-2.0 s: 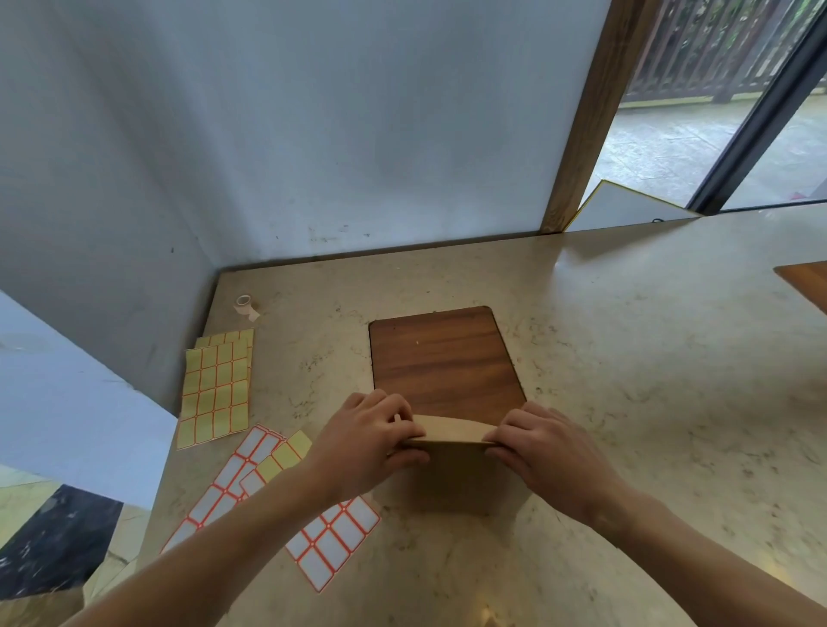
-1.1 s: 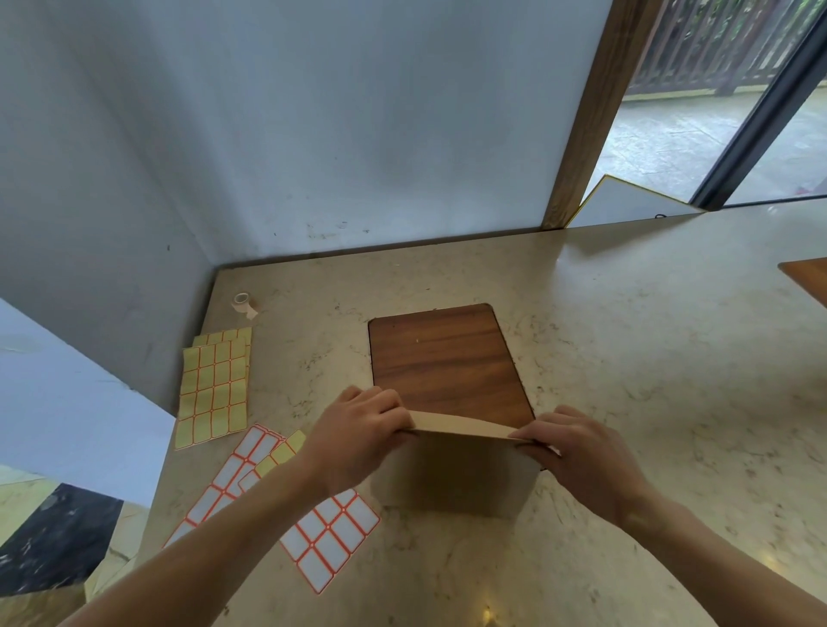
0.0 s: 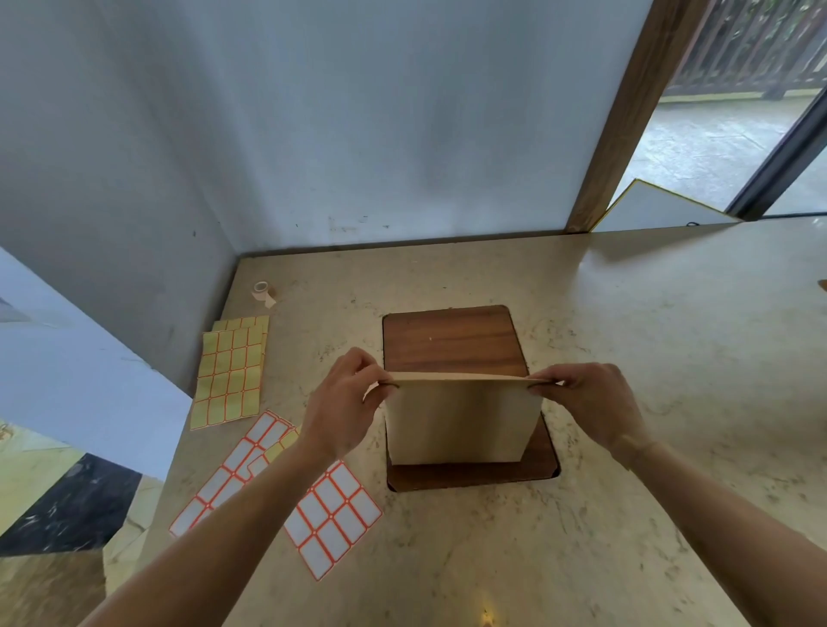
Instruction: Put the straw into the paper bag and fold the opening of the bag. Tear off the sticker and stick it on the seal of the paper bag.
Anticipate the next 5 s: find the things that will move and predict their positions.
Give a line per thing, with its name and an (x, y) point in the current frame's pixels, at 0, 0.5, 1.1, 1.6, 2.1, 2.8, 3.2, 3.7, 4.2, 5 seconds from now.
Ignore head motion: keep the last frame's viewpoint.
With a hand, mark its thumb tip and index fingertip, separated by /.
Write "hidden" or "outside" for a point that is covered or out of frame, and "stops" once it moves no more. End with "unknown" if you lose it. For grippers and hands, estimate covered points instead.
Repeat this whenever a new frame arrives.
brown paper bag: (461, 419) (459, 417) (489, 400) stops
partly used red-bordered sticker sheet: (323, 507) (323, 507) (323, 507) (323, 507) (318, 501) (302, 469) (274, 465) (281, 474) (280, 472) (282, 457)
small white sticker: (260, 470) (260, 470) (260, 470) (260, 470) (259, 469) (246, 450) (222, 429) (225, 421) (228, 419) (230, 433)
left hand: (389, 385)/(388, 382) (384, 386)/(387, 376) (234, 462)/(236, 454) (256, 482)/(239, 456) (277, 479)/(262, 453) (256, 447)/(258, 438) (238, 426)/(235, 412) (239, 430)/(244, 421) (245, 438)/(244, 429) (251, 437)/(255, 433)
right hand: (533, 387)/(527, 381) (523, 379)/(513, 370) (338, 413)/(341, 405) (293, 467)/(311, 419) (296, 477)/(307, 413) (286, 445)/(313, 389) (255, 444)/(284, 417) (262, 439)/(275, 429) (262, 431)/(275, 424) (261, 435)/(258, 435)

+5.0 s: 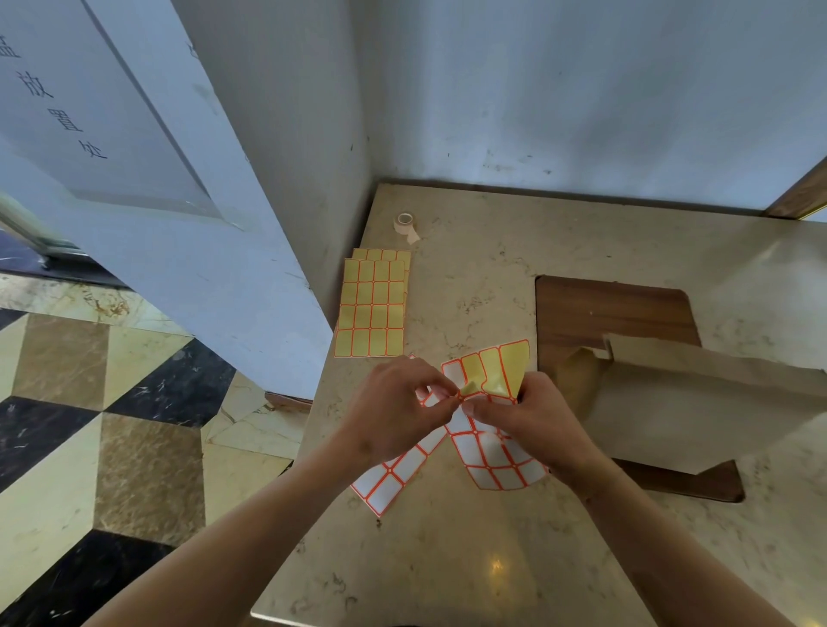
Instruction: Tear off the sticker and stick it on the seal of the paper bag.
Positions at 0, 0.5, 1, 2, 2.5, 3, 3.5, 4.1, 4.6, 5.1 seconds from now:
brown paper bag: (691, 403) (691, 403) (691, 403) (691, 403) (691, 403) (691, 403) (626, 398) (627, 413) (624, 423) (625, 427)
partly used red-bordered sticker sheet: (494, 424) (492, 422) (488, 411) (487, 451) (470, 467) (485, 468) (512, 479) stops
small white sticker: (448, 388) (445, 392) (438, 391) (413, 376) (380, 388) (423, 381) (612, 320) (726, 339) (722, 382) (717, 393)
left hand: (459, 394)/(459, 390) (462, 403)/(460, 393) (455, 398)/(460, 394) (398, 365)/(395, 373) (366, 376)/(363, 381) (414, 368)/(415, 370) (603, 310)/(598, 306) (718, 332)/(713, 327) (701, 377)/(710, 369) (718, 388)/(708, 382)
right hand: (467, 394)/(465, 393) (466, 395)/(466, 394) (468, 397)/(465, 397) (470, 404)/(478, 381) (445, 420)/(466, 399) (475, 423)/(498, 377) (740, 418)/(751, 369) (751, 394)/(730, 384) (746, 428)/(733, 409) (749, 412)/(733, 409)

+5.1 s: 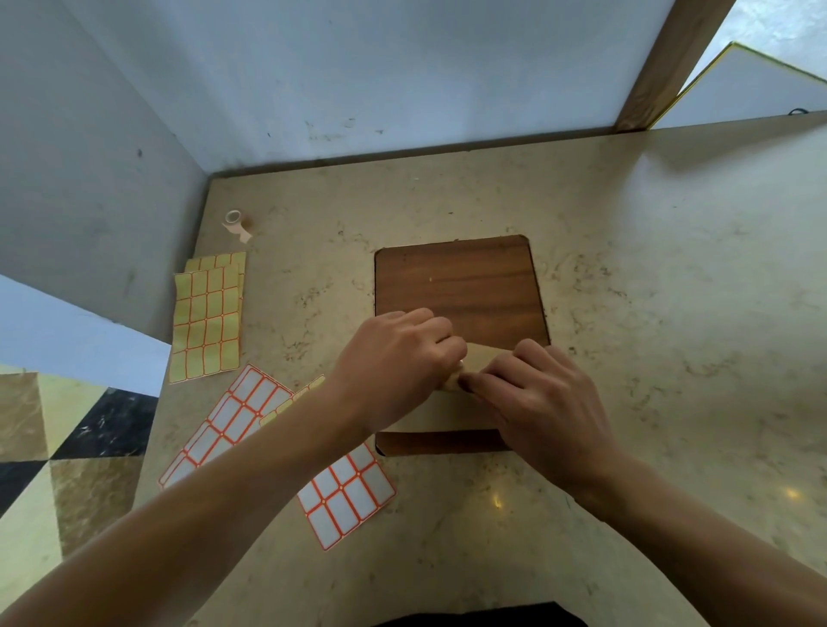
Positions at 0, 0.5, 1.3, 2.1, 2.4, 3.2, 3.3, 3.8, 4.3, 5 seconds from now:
brown paper bag: (447, 398) (447, 402) (456, 409) (454, 416) (453, 415) (453, 412) (454, 412) (451, 408) (454, 404) (455, 385)
small white sticker: (462, 366) (461, 376) (455, 387) (453, 396) (453, 395) (457, 385) (458, 387) (452, 385) (453, 390) hidden
left hand: (455, 362)/(448, 358) (466, 366)/(464, 365) (444, 424)/(454, 397) (430, 419)/(426, 403) (434, 419)/(447, 393) (437, 408)/(450, 390) (439, 409)/(461, 384) (437, 397)/(449, 377) (422, 404)/(426, 389) (347, 373)/(352, 354)
right hand: (478, 384)/(475, 380) (474, 393)/(475, 375) (477, 415)/(469, 399) (484, 425)/(469, 408) (483, 418)/(469, 403) (474, 406)/(474, 400) (474, 404)/(472, 398) (472, 409)/(463, 399) (480, 411)/(469, 400) (547, 372)/(542, 355)

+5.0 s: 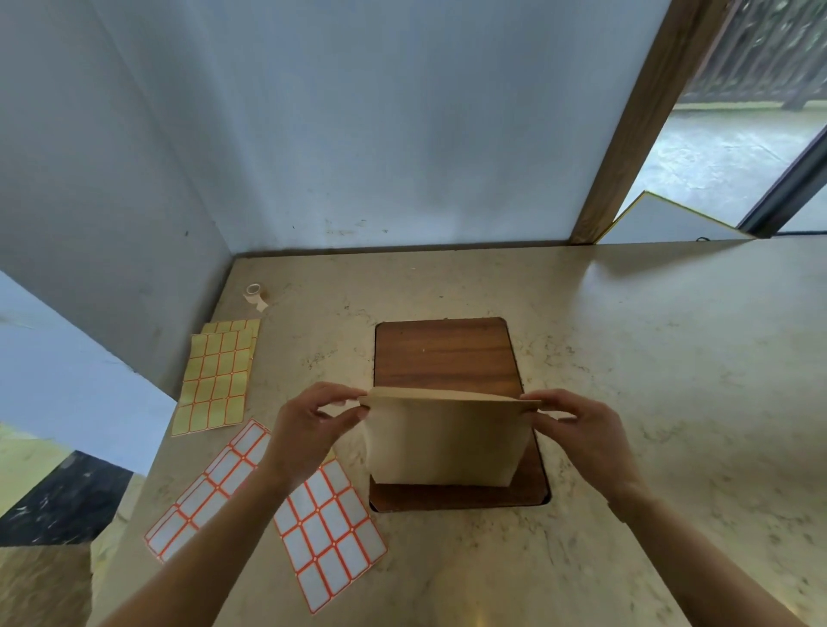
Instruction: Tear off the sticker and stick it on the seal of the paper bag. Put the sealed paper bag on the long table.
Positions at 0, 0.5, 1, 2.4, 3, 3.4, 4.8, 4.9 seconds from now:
brown paper bag: (447, 437) (446, 439) (417, 442) hidden hidden hidden hidden hidden
left hand: (360, 413)/(367, 395) (359, 399)/(365, 391) (289, 405)/(291, 401) unknown
right hand: (526, 415)/(521, 399) (525, 404)/(523, 396) (497, 363)/(493, 353) unknown

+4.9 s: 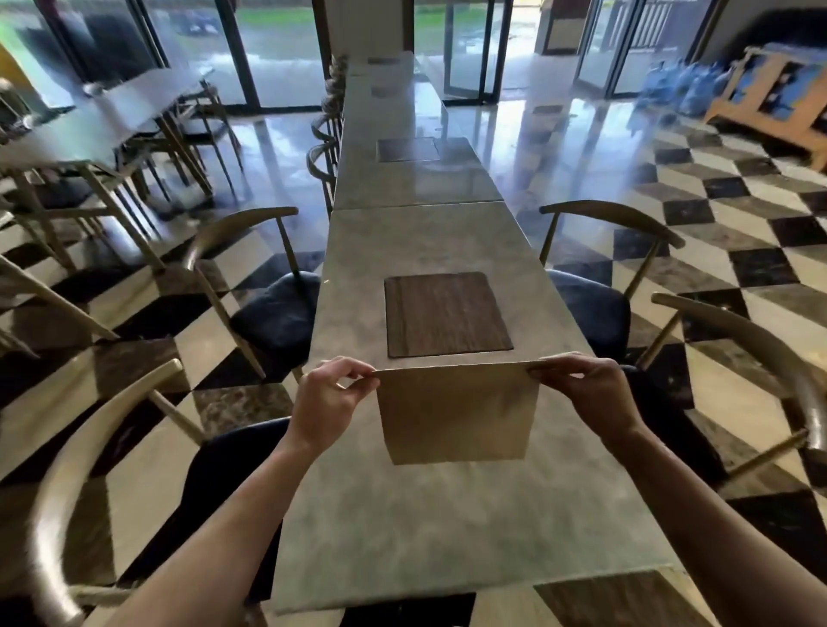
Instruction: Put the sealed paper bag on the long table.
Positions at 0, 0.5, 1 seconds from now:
right hand: (533, 376)/(531, 365) (507, 379)/(505, 370) (507, 380)/(505, 373)

